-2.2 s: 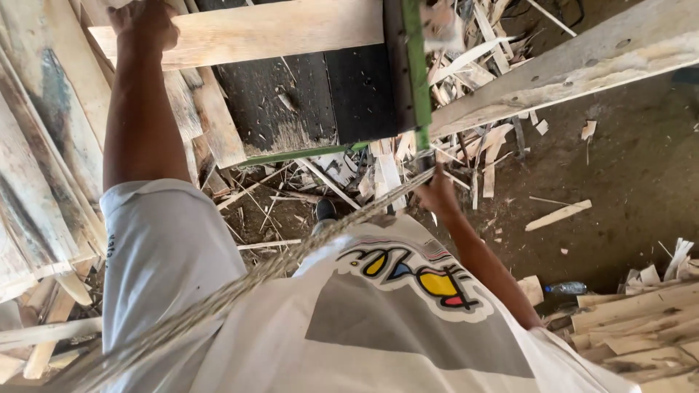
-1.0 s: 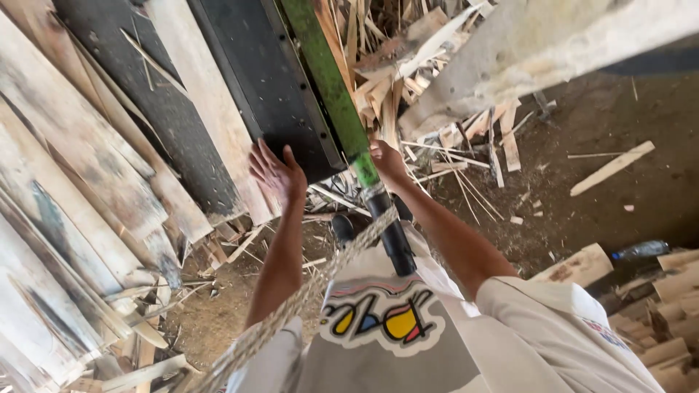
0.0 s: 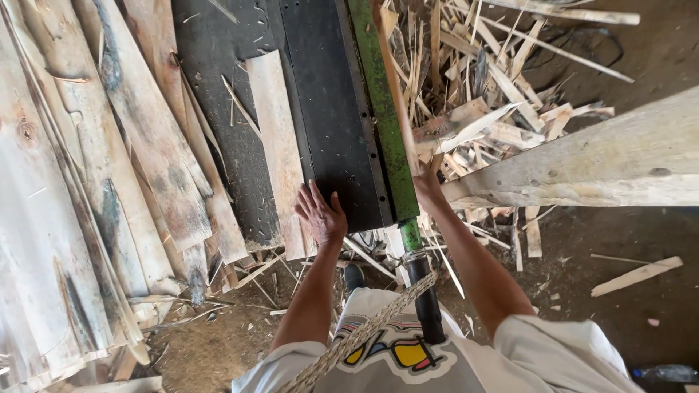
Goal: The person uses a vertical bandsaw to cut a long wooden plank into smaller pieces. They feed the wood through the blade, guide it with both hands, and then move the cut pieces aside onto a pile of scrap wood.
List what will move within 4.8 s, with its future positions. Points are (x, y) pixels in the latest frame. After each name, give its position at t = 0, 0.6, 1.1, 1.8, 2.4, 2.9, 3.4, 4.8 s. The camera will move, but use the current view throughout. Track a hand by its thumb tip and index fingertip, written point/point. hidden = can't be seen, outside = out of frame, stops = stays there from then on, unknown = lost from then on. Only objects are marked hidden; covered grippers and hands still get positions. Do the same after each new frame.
green cutter lever with black handle: (393, 147) (393, 147) (393, 147) (393, 147) (393, 147) (393, 147) (393, 147) (393, 168)
short tan wood strip: (281, 151) (281, 151) (301, 153) (276, 266) (271, 299) (332, 199) (355, 183) (364, 133)
long wood strip with dark stain: (398, 93) (422, 75) (298, 162) (240, 214) stops
left hand: (334, 191)/(309, 180) (339, 185)/(313, 174) (314, 229)/(303, 224) (284, 349)/(270, 321) (206, 322)/(214, 294) (342, 300)/(346, 290) (361, 266)/(354, 250) (352, 158)/(345, 136)
right hand: (415, 172)/(411, 163) (452, 191)/(445, 150) (299, 211)/(313, 156) (359, 268)/(370, 235) (308, 282)/(309, 276) (362, 231)/(364, 230) (451, 238)/(443, 237) (407, 274)/(419, 236)

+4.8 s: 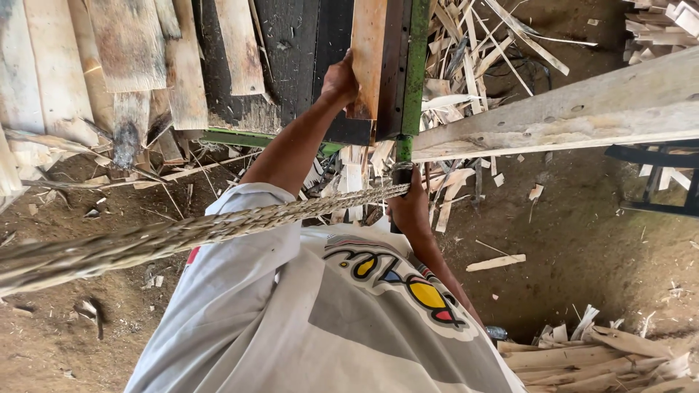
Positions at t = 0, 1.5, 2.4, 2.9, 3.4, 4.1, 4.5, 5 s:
green cutter lever with black handle: (413, 82) (422, 90) (414, 93) (414, 99) (414, 96) (403, 94) (411, 89) (419, 77)
short tan wood strip: (368, 55) (366, 66) (365, 69) (366, 81) (365, 78) (364, 68) (338, 71) (320, 61)
left hand: (352, 72)/(352, 46) (350, 83)/(352, 53) (346, 79)/(348, 50) (347, 79)/(347, 49) (345, 82)/(347, 52) (345, 90)/(344, 54) (322, 110)/(322, 104) (301, 129)/(304, 127)
right hand: (388, 194)/(411, 161) (393, 194)/(410, 164) (388, 194)/(406, 162) (389, 191)/(407, 164) (392, 192)/(411, 160) (381, 192)/(397, 167) (387, 198)/(400, 172) (406, 195)/(404, 176)

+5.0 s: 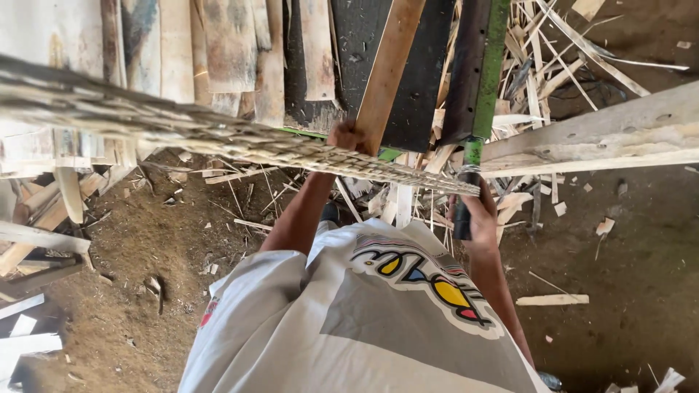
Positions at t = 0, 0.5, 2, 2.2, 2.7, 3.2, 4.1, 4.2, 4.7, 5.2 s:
short tan wood strip: (390, 71) (361, 89) (178, 177) (215, 90) outside stops
long wood strip with dark stain: (318, 49) (318, 49) (318, 49) (318, 49) (318, 49) outside (241, 64) (234, 66) (202, 102) (128, 74)
left hand: (365, 131)/(368, 130) (315, 213)/(318, 210) (155, 42)/(167, 26) (245, 65)/(249, 58) (334, 94)/(313, 72) (319, 83)/(306, 63) (229, 205)/(234, 189) (229, 180)/(232, 168) (155, 205)/(166, 212) (172, 216)/(169, 208)
right hand: (465, 193)/(463, 177) (394, 114)/(408, 97) (355, 205)/(359, 200) (350, 177)/(352, 174) (361, 190)/(367, 173) (380, 216)/(380, 212) (264, 113)/(261, 105) (260, 125)/(241, 121) (308, 52)/(355, 7) outside

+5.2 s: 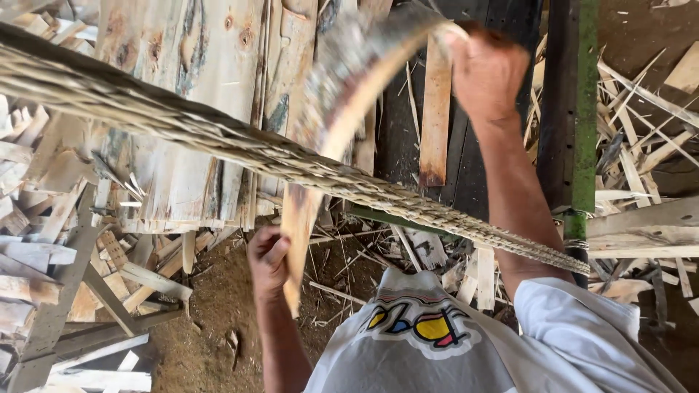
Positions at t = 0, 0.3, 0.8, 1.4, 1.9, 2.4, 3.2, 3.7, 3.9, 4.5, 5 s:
green cutter lever with black handle: (583, 136) (583, 136) (583, 136) (587, 181) (552, 184) (575, 176) (565, 179) (598, 160) (538, 182) (554, 170) (553, 172)
long wood strip with dark stain: (333, 126) (385, 115) (417, 188) (402, 154) (397, 143) (366, 134) (425, 157) (425, 147) (424, 145) (433, 161) (366, 149)
left hand: (284, 241)/(283, 235) (351, 191)/(348, 197) (373, 195)/(370, 190) (421, 151)/(410, 147) (417, 140)/(410, 132) (383, 119)/(372, 116) (470, 155)/(463, 148) (474, 150)/(465, 141) (476, 149)/(469, 137) (444, 151)/(443, 151) (347, 95)/(346, 94)
right hand: (464, 31)/(463, 30) (405, 90)/(406, 95) (448, 180)/(440, 180) (547, 261)/(558, 248) (530, 265)/(532, 254) (537, 271)/(548, 261) (539, 267)/(542, 255) (564, 252)/(568, 234) (518, 255)/(512, 252) (519, 262)/(532, 259) (518, 267)/(534, 263)

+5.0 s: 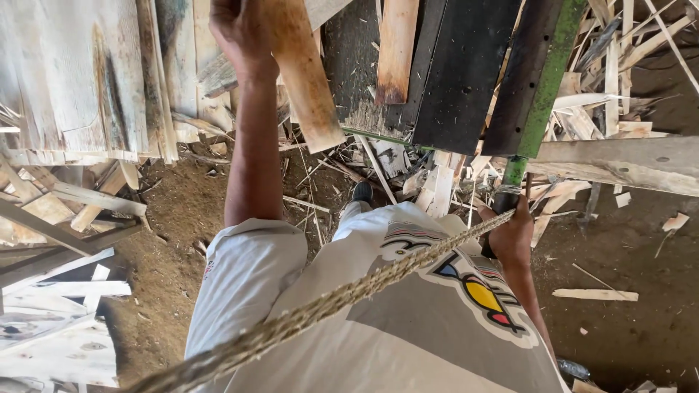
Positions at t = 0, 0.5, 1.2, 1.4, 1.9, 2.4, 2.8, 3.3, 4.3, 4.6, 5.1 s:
green cutter lever with black handle: (541, 98) (549, 97) (542, 96) (539, 96) (553, 101) (570, 112) stops
short tan wood strip: (396, 49) (396, 49) (396, 49) (396, 49) (396, 49) (396, 49) (444, 58) (438, 38) (403, 69) (429, 77) (370, 35)
long wood strip with dark stain: (300, 68) (398, 63) (422, 77) (412, 77) (435, 76) (420, 90) (400, 95) (399, 101) (326, 65) (315, 61) (315, 61)
left hand: outside (410, 52)/(377, 33) (412, 63)/(409, 45) (400, 74)/(399, 53) (416, 56)/(416, 50) (410, 78)/(409, 69) (387, 86)/(392, 76) (387, 86)/(392, 80) (345, 104)/(362, 89) (390, 82)/(406, 77) (396, 54)/(392, 46)
right hand: (480, 210)/(499, 204) (486, 212)/(502, 205) (482, 207)/(494, 208) (484, 205)/(497, 206) (498, 209)/(507, 203) (495, 212)/(472, 194) (418, 135)/(412, 129) (406, 110)/(397, 106) (382, 102)/(384, 107) (418, 127)/(418, 126) (500, 174)/(502, 164)

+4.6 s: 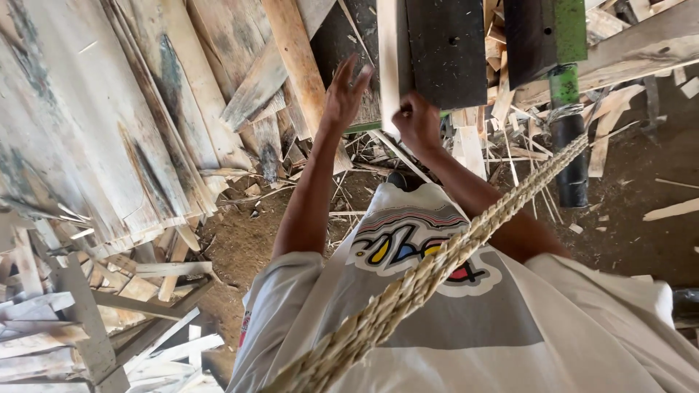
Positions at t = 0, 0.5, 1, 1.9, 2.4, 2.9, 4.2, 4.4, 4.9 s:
green cutter lever with black handle: (568, 44) (568, 44) (587, 23) (521, 24) outside stops
short tan wood strip: (389, 60) (320, 40) (333, 20) (353, 43) (276, 88) (265, 69) (76, 137) stops
long wood strip with dark stain: (300, 68) (300, 68) (300, 68) (300, 68) (300, 68) (279, 14) (93, 130) stops
gray pointed wood strip: (260, 79) (260, 79) (260, 79) (260, 79) (260, 79) (260, 79) (217, 28) (209, 68) (197, 98)
left hand: (361, 75)/(375, 65) (355, 47)/(349, 41) (364, 23)/(360, 22) (345, 45)/(345, 43) (271, 105)/(271, 99) (261, 124)/(267, 111) (186, 216)/(184, 201) (172, 192)/(169, 177) (245, 114)/(245, 101)
right hand: (402, 110)/(402, 109) (501, 130)/(500, 119) (557, 156)/(563, 130) (503, 160)/(508, 139) (348, 166)/(347, 145) (302, 157)/(299, 144) (209, 65)/(214, 63) (220, 74)/(221, 73) (299, 150)/(283, 145)

